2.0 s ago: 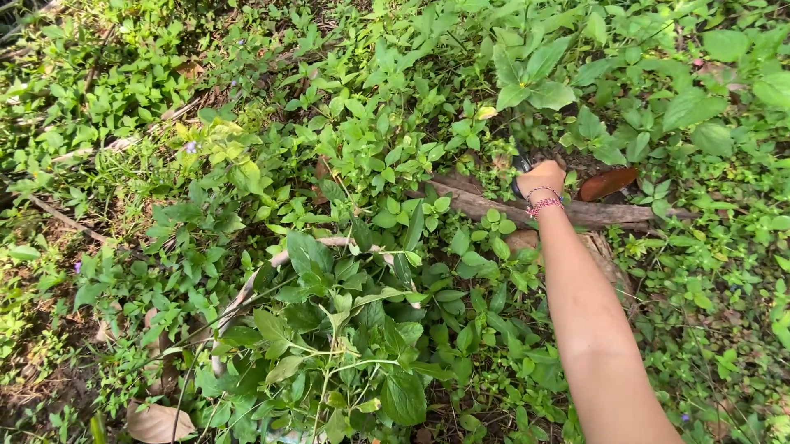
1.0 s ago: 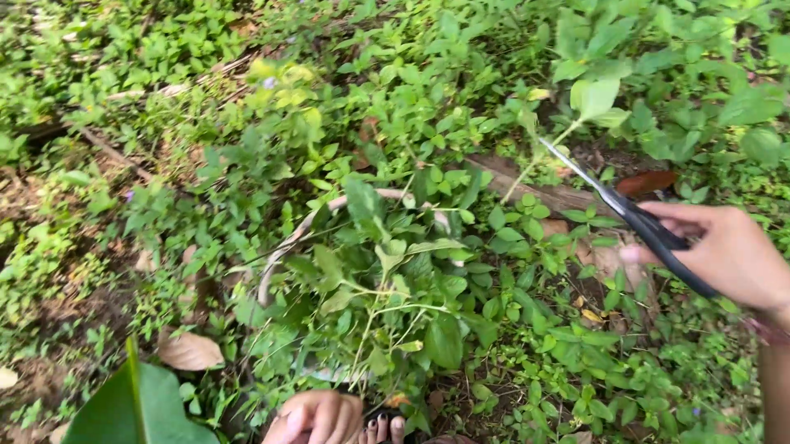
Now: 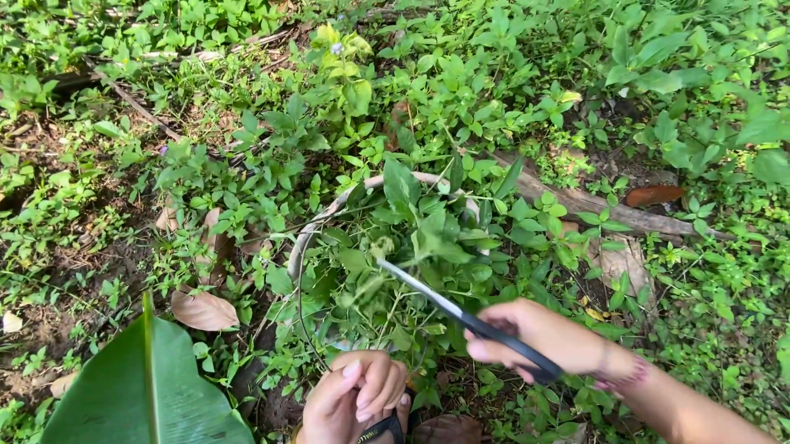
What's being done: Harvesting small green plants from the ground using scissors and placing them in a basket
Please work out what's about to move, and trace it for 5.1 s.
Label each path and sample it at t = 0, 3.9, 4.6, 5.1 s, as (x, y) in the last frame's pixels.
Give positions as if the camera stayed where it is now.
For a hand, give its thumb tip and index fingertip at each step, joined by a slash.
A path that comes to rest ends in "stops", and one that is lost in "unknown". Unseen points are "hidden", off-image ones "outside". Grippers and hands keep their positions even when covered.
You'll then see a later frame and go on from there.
black-handled scissors: (475, 324) (670, 192) (498, 285) (507, 318)
small leafy green sprig: hidden (557, 141) (426, 255) (418, 256)
left hand: (360, 363)/(364, 408) (318, 385)/(328, 410) (331, 388)/(336, 429) (337, 383)/(340, 427)
right hand: (472, 349)/(471, 348) (669, 234)/(660, 191) (511, 338)/(512, 297) (529, 359)/(546, 347)

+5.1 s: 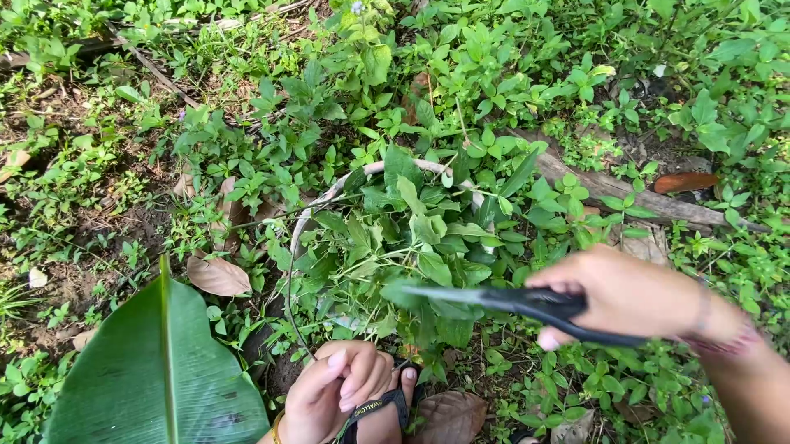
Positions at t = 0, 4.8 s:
black-handled scissors: (518, 302) (734, 234)
left hand: (342, 353)/(344, 396) (307, 348)/(315, 365)
right hand: (539, 344)/(558, 332) (766, 263)/(702, 269)

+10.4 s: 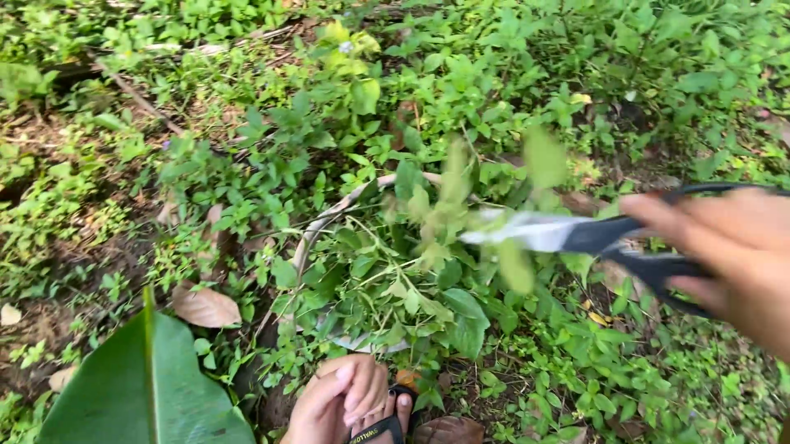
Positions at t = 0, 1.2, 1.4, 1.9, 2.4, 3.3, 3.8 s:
black-handled scissors: (605, 237) (488, 291) (488, 294) (699, 274) (642, 276) (638, 274) (704, 299)
pale green leafy sprig: (488, 207) (404, 272) (404, 272) hidden hidden hidden hidden
round-leaved green sprig: hidden (607, 234) (607, 234) (607, 234) (607, 234) (594, 235) (547, 205)
left hand: (351, 369)/(355, 409) (362, 368)/(363, 406) (358, 371)/(362, 412) (326, 360)/(316, 380) (324, 369)/(321, 392) (327, 376)/(334, 405) (365, 368)/(367, 409)
right hand: (638, 279)/(589, 203) (535, 321)/(501, 281) (523, 326)/(499, 281) (697, 309)/(712, 267) (645, 287)/(650, 280) (651, 293)/(652, 275) (724, 369)/(686, 268)

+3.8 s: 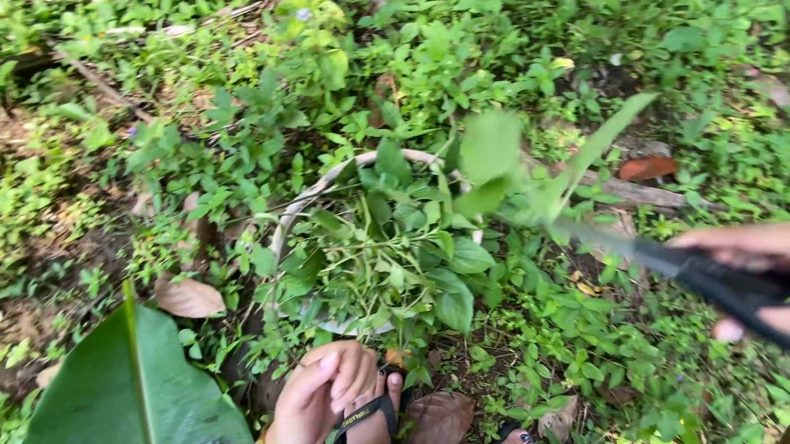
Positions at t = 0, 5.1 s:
black-handled scissors: (685, 268) (578, 166)
right hand: (704, 336)/(667, 236) (569, 158)/(560, 181)

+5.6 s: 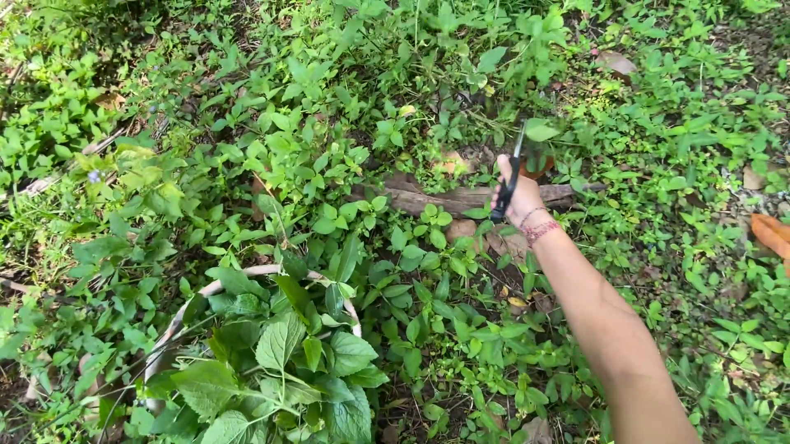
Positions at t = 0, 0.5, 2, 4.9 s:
black-handled scissors: (511, 175) (538, 223) (365, 372) (307, 249)
large branching green sprig: (521, 123) (480, 125) (343, 320) hidden
right hand: (498, 157)/(498, 180) (541, 286)/(502, 246) (407, 386)/(404, 378) (319, 299)/(313, 264)

